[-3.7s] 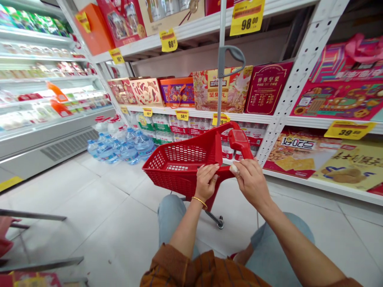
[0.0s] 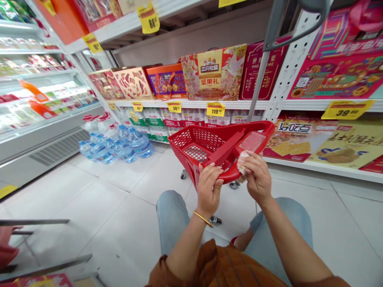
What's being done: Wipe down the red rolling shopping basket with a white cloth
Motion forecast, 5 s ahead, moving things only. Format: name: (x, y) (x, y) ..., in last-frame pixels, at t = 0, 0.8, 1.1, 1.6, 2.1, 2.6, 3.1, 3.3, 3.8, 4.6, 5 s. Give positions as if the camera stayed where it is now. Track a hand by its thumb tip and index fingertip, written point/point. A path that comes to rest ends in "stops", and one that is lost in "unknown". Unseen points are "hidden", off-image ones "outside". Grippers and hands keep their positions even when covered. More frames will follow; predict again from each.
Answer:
white cloth: (242, 162) (239, 162) (230, 171) (262, 146) (230, 164) (225, 173) (225, 171) (231, 162) (226, 161) (213, 170) (216, 165)
left hand: (221, 181)/(224, 172) (217, 180)/(222, 174) (217, 181)/(221, 174) (217, 180)/(221, 174) (216, 181)/(220, 174) (214, 180)/(217, 167) (217, 181)/(219, 168) (213, 180)/(217, 171) (199, 181)/(204, 176) (204, 175)/(205, 162) (210, 181)/(213, 168)
right hand: (245, 171)/(239, 166) (242, 167)/(235, 163) (230, 179)/(223, 173) (287, 146)/(287, 131) (232, 171)/(228, 166) (230, 182)/(222, 173) (228, 180)/(222, 175) (235, 170)/(228, 165) (228, 169)/(222, 163) (218, 181)/(210, 170) (218, 170)/(213, 163)

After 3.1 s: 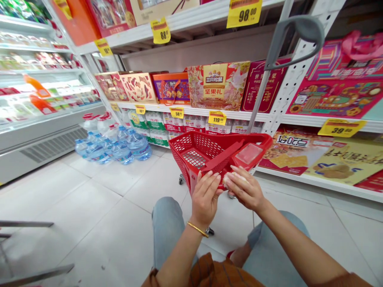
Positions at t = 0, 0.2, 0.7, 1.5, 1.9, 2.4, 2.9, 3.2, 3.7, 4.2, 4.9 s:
red rolling shopping basket: (214, 155) (213, 155) (214, 157) (216, 161) (221, 161) (217, 160) (218, 159) (218, 158) stops
white cloth: (227, 180) (233, 172) (229, 170) (216, 179) (219, 174) (218, 176) (217, 179) (218, 175) (219, 169) (238, 165) (225, 168)
left hand: (220, 190)/(222, 177) (216, 189)/(220, 181) (202, 190)/(206, 185) (207, 183)/(208, 170) (213, 190)/(216, 177) (210, 189)/(213, 173) (213, 189)/(217, 176) stops
right hand: (230, 190)/(224, 185) (237, 180)/(231, 175) (231, 179)/(225, 173) (221, 191)/(214, 179) (221, 179)/(216, 171) (216, 170)/(213, 164) (219, 179)/(215, 171) (212, 167)/(210, 166) (218, 177)/(216, 169) (239, 170)/(235, 164) (227, 172)/(224, 168)

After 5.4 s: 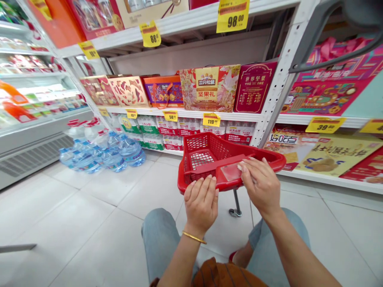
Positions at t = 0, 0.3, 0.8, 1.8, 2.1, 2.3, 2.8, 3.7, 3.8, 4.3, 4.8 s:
red rolling shopping basket: (218, 159) (218, 160) (217, 158) (216, 157) (215, 158) (213, 159) (215, 160) (212, 160) stops
white cloth: (241, 167) (219, 172) (241, 168) (229, 164) (238, 162) (235, 164) (227, 171) (244, 174) (245, 173) (227, 176) (243, 173)
left hand: (215, 190)/(217, 178) (214, 191)/(217, 178) (213, 189)/(215, 176) (209, 187)/(212, 176) (205, 186)/(208, 177) (199, 187)/(203, 178) (211, 186)/(211, 169) (222, 185)/(222, 173) (223, 185)/(222, 173) (219, 184)/(221, 173) (218, 183)/(220, 172)
right hand: (244, 169)/(240, 166) (219, 181)/(217, 174) (243, 173)/(239, 168) (229, 167)/(226, 163) (238, 164)/(235, 160) (238, 166)/(234, 162) (230, 178)/(228, 168) (244, 181)/(242, 174) (246, 180)/(244, 173) (228, 184)/(226, 176) (245, 180)/(241, 173)

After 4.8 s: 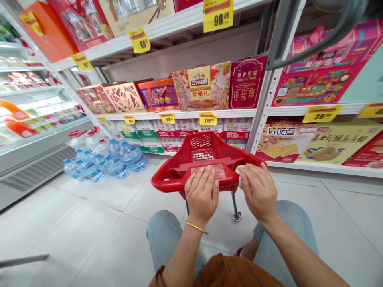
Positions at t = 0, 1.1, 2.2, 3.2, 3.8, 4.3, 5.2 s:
white cloth: (239, 170) (232, 173) (213, 186) (235, 178) (232, 180) (230, 180) (226, 178)
left hand: (215, 182)/(216, 170) (211, 182)/(213, 171) (194, 182)/(196, 171) (212, 186)/(215, 179) (210, 185)/(213, 180) (207, 186)/(210, 181) (193, 185)/(198, 184)
right hand: (241, 177)/(237, 169) (233, 183)/(229, 173) (214, 196)/(211, 186) (240, 178)/(231, 172) (236, 177)/(226, 174) (226, 200)/(223, 185) (225, 189)/(228, 179)

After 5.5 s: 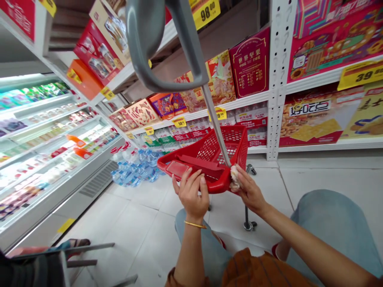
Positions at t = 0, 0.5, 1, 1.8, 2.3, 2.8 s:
white cloth: (235, 178) (228, 172) (227, 171) (227, 166) (233, 174) (229, 173)
left hand: (203, 179)/(207, 175) (220, 180)/(223, 173) (219, 180)/(223, 175) stops
right hand: (235, 186)/(238, 175) (229, 183)/(228, 176) (231, 182)/(230, 172) (227, 172)/(228, 158) (234, 183)/(233, 175) (228, 182)/(229, 174)

